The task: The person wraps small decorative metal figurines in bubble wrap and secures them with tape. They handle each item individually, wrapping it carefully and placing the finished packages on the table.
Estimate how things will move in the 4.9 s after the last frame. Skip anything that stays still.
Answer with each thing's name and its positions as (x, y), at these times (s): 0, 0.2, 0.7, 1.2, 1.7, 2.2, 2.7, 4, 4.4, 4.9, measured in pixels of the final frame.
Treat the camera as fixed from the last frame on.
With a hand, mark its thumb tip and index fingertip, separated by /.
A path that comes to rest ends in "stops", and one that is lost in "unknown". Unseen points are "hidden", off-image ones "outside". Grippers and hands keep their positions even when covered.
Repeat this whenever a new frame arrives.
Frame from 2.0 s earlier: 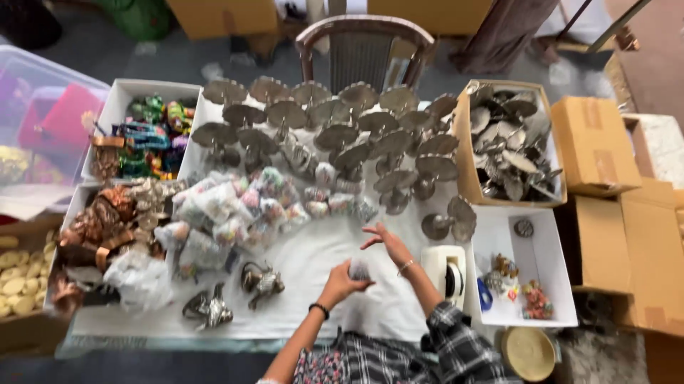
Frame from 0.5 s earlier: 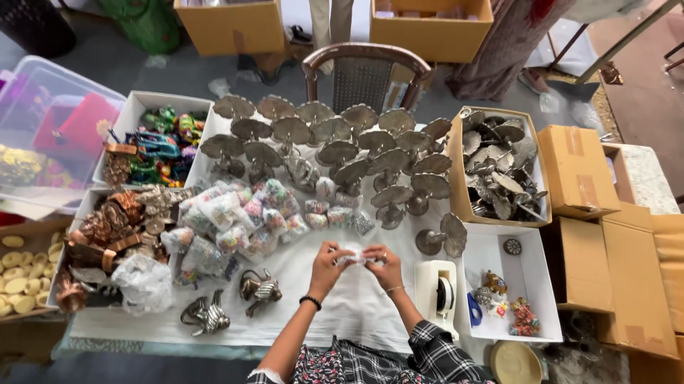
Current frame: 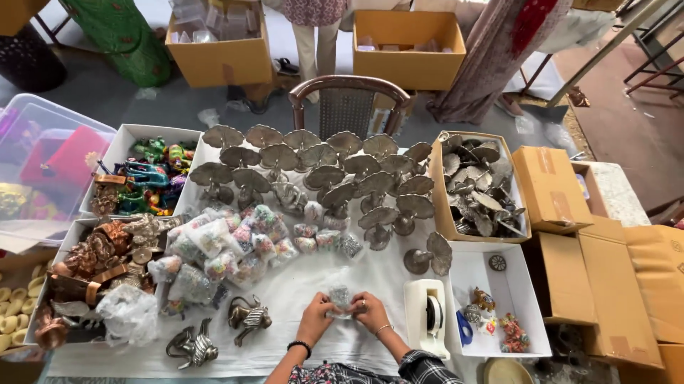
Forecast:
small metal figurine in bubble wrap: (340, 302) (341, 302) (346, 287) stops
left hand: (331, 317)/(338, 309) (333, 320)/(340, 312) (345, 286)/(343, 279) (344, 275)/(346, 275) stops
right hand: (352, 315)/(349, 308) (353, 317)/(349, 310) (358, 281)/(355, 276) (355, 272)/(352, 268) (356, 272)/(350, 269) (348, 277)/(349, 275) (351, 277)/(349, 272) (354, 276)/(355, 275) (354, 276)/(355, 276) (351, 280)/(350, 277)

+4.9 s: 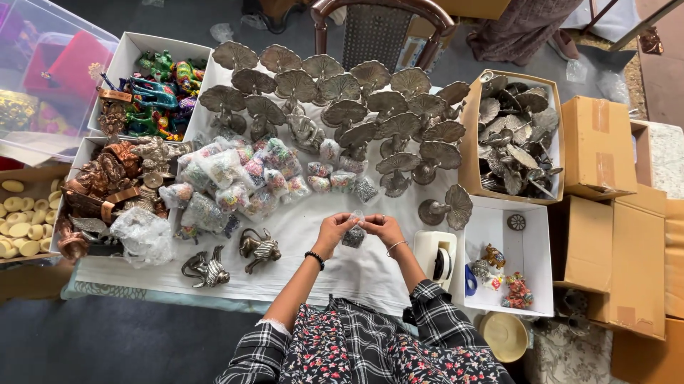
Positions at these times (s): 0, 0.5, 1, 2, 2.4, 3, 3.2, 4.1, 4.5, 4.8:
small metal figurine in bubble wrap: (354, 234) (355, 236) (352, 234) (351, 226) (354, 226) (370, 217) (361, 220) (347, 239) stops
left hand: (355, 220)/(357, 218) (353, 220)/(359, 218) (360, 248)/(358, 226) (353, 237)/(356, 209) (356, 238)/(360, 211) (359, 229)/(352, 209) (362, 243)/(362, 224) (349, 249)/(345, 229) (348, 240)/(345, 233) (350, 239)/(347, 230)
right hand: (362, 224)/(361, 220) (363, 225)/(361, 218) (364, 234)/(359, 223) (359, 245)/(360, 230) (380, 227)/(367, 220) (367, 232)/(368, 216) (366, 229)/(363, 216) (350, 251)/(353, 230) (354, 240)/(352, 230) (356, 239)/(363, 236)

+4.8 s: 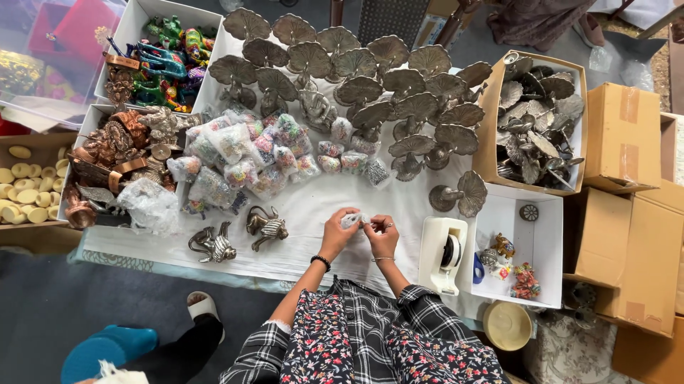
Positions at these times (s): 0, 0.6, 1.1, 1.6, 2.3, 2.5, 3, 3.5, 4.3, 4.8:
left hand: (358, 221)/(355, 212) (353, 218)/(357, 212) (343, 219)/(345, 212) (352, 223)/(356, 211) (350, 220)/(353, 212) (350, 218)/(352, 213) (351, 228)/(353, 219) stops
right hand: (364, 222)/(371, 219) (357, 224)/(363, 215) (360, 222)/(362, 215) (358, 225)/(359, 217) (363, 217)/(357, 214) (359, 221)/(356, 214) (359, 225)/(359, 220) (359, 225)/(363, 224) (364, 225)/(362, 219) (362, 232)/(359, 227)

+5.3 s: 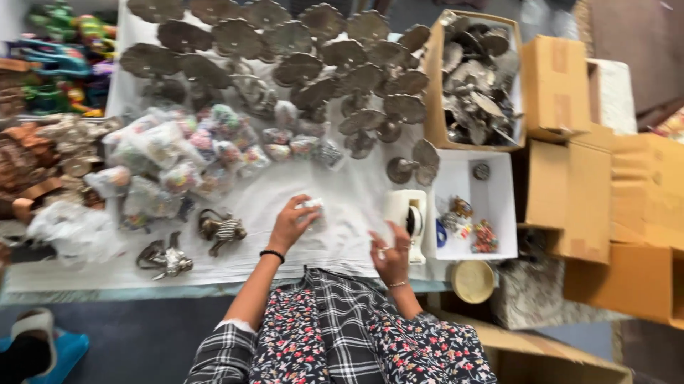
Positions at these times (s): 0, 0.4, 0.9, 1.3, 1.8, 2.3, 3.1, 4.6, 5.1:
left hand: (318, 219)/(319, 206) (316, 212)/(318, 203) (314, 211)/(315, 201) (315, 210)/(315, 200) (316, 213)/(318, 203) (301, 206)/(316, 203) (299, 194)/(313, 200) (324, 223)/(317, 199) (323, 221)/(315, 198)
right hand: (375, 243)/(370, 232) (421, 250)/(413, 249) (422, 260)/(417, 258) (410, 265)/(412, 265) (369, 243)/(367, 240) (317, 209)/(324, 197) (316, 217)/(331, 224) (328, 212)/(333, 211) (322, 217)/(326, 212)

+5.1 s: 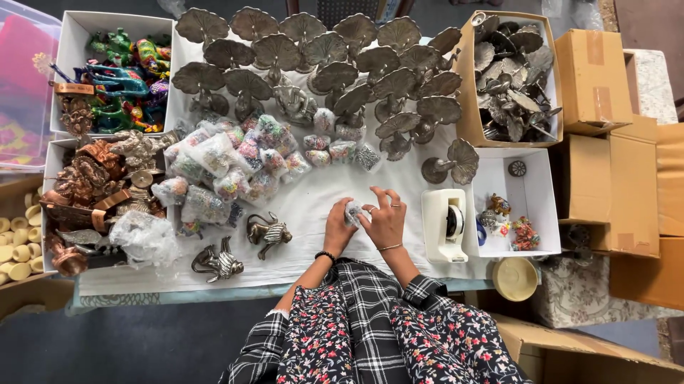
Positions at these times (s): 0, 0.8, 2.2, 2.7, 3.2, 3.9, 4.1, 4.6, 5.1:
left hand: (358, 221)/(351, 198) (357, 226)/(350, 200) (361, 220)/(345, 195) (358, 224)/(353, 207) stops
right hand: (359, 216)/(364, 211) (356, 208)/(365, 211) (369, 210)/(378, 191) (365, 206)/(365, 203) (374, 210)/(370, 187) (363, 226)/(371, 204) (360, 223)/(370, 211) (369, 227)/(375, 200) (364, 213)/(373, 208)

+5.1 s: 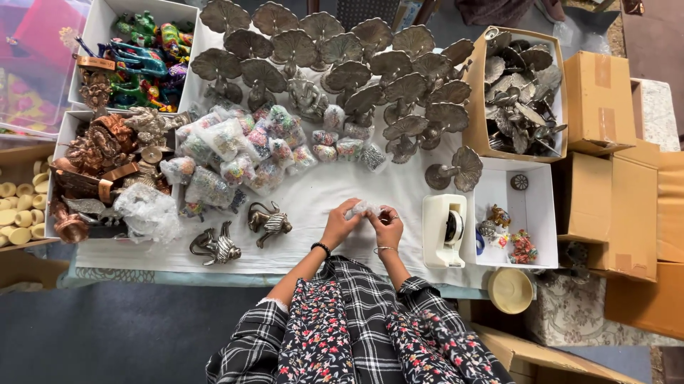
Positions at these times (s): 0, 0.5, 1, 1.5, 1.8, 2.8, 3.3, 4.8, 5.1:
left hand: (362, 214)/(362, 203) (360, 211)/(361, 202) (353, 201)/(361, 198) (362, 209)/(364, 203) (361, 212)/(366, 191) (361, 212)/(363, 207) (363, 216)/(364, 209) (367, 210)/(372, 202) (361, 210)/(369, 201)
right hand: (368, 211)/(377, 208) (368, 213)/(373, 207) (374, 207)/(378, 203) (373, 207)/(376, 205) (371, 208)/(373, 206) (371, 214)/(370, 205) (368, 218)/(368, 217) (426, 268)/(427, 270) (368, 217)/(364, 218)

